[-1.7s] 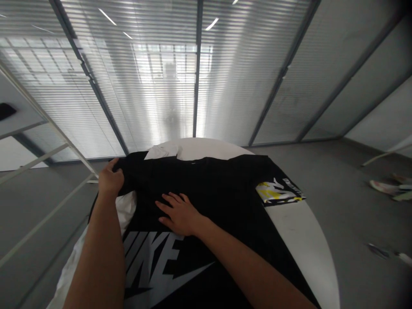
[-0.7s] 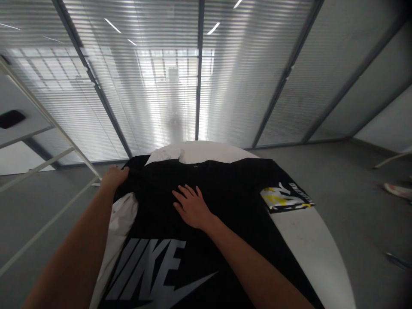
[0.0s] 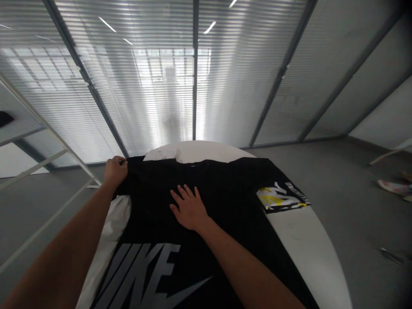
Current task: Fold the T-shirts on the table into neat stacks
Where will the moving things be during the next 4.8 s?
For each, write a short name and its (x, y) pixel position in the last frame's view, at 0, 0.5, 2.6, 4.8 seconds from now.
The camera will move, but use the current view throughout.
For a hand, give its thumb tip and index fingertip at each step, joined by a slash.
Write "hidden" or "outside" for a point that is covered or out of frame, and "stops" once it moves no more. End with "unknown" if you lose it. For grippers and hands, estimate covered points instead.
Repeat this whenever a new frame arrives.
left hand: (127, 162)/(126, 161) (134, 172)/(132, 173) (155, 167)/(155, 167) (172, 194)/(172, 182)

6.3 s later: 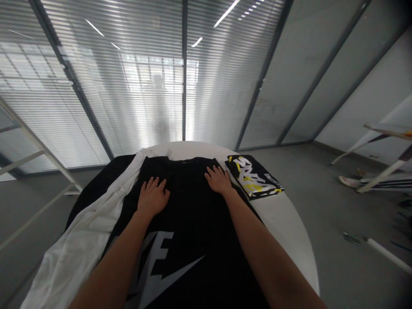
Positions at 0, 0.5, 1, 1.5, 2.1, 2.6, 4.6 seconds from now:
black Nike T-shirt: (188, 232) (188, 232) (184, 234) (186, 234) (187, 234) (187, 231) (156, 226)
left hand: (166, 190)/(165, 180) (166, 190)/(165, 180) (166, 190)/(165, 180) (166, 189)/(165, 180) (166, 190)/(166, 180) (186, 182)/(189, 178) unknown
right hand: (206, 174)/(207, 167) (212, 172)/(212, 168) (227, 190)/(228, 187) (230, 190)/(228, 186) (226, 191)/(223, 184) (225, 192)/(218, 186) (146, 237)/(139, 228)

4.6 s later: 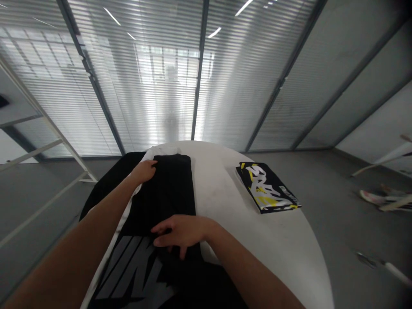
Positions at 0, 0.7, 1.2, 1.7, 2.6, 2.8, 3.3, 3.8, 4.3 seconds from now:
black Nike T-shirt: (164, 233) (166, 235) (165, 235) (166, 235) (197, 226) (204, 221) (199, 218) (199, 226) (205, 230)
right hand: (154, 246)/(147, 233) (189, 198)/(186, 200) (187, 200)/(185, 204) (192, 193)/(188, 188) (224, 186)/(218, 182) (230, 184)/(226, 178) (217, 192)/(215, 185) (219, 208)/(219, 194) (225, 218)/(219, 208)

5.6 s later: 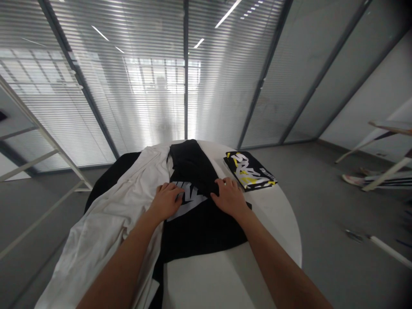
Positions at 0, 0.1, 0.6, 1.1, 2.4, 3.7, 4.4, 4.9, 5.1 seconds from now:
black Nike T-shirt: (196, 202) (197, 202) (197, 203) (198, 203) (199, 205) (195, 210) (196, 220) (196, 226) (197, 228)
left hand: (181, 197)/(184, 192) (183, 198)/(188, 194) (185, 203)/(188, 191) (185, 199)/(189, 185) (184, 205)/(190, 202) (177, 199)/(179, 190) (182, 202)/(184, 194) (186, 200)/(188, 192) (187, 199)/(187, 196)
right hand: (213, 193)/(216, 184) (214, 194)/(217, 186) (214, 196)/(215, 191) (208, 200)/(207, 199) (212, 214)/(210, 210) (206, 199)/(201, 194) (210, 193)/(207, 187) (208, 194)/(205, 187) (206, 195)/(205, 192)

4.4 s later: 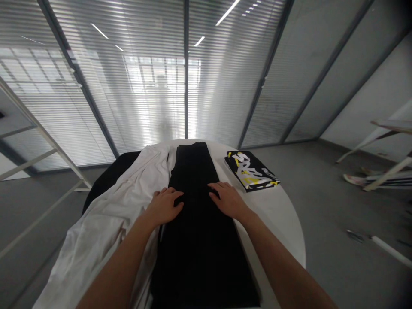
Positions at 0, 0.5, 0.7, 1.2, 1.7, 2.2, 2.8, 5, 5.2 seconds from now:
black Nike T-shirt: (196, 221) (197, 228) (198, 229) (199, 236) (200, 242) (201, 243) (203, 246) (205, 250) (205, 250)
left hand: (182, 203)/(184, 194) (187, 201)/(188, 193) (187, 200)/(187, 196) (189, 198)/(191, 195) (183, 194)/(185, 190) (177, 190)/(171, 180) (177, 191)/(176, 180) (175, 193)/(184, 188) (171, 202)/(185, 197)
right hand: (211, 194)/(207, 187) (208, 194)/(206, 187) (207, 195)/(206, 192) (207, 192)/(204, 190) (211, 190)/(208, 185) (214, 188)/(211, 180) (218, 185)/(219, 177) (224, 181)/(224, 182) (225, 183)/(226, 187)

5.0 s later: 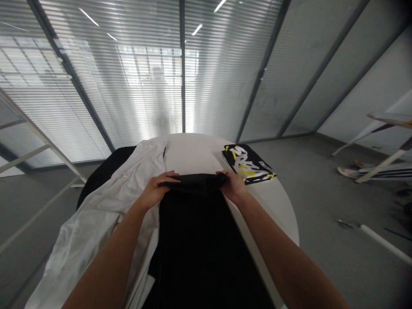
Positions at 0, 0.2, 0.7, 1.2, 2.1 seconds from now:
left hand: (171, 187)/(181, 182) (167, 196)/(181, 190) (168, 197)/(181, 199) (186, 193)/(189, 180) (171, 183)/(165, 182)
right hand: (221, 174)/(222, 175) (222, 176)/(224, 180) (215, 185)/(210, 181) (201, 189)/(198, 176) (214, 180)/(218, 182)

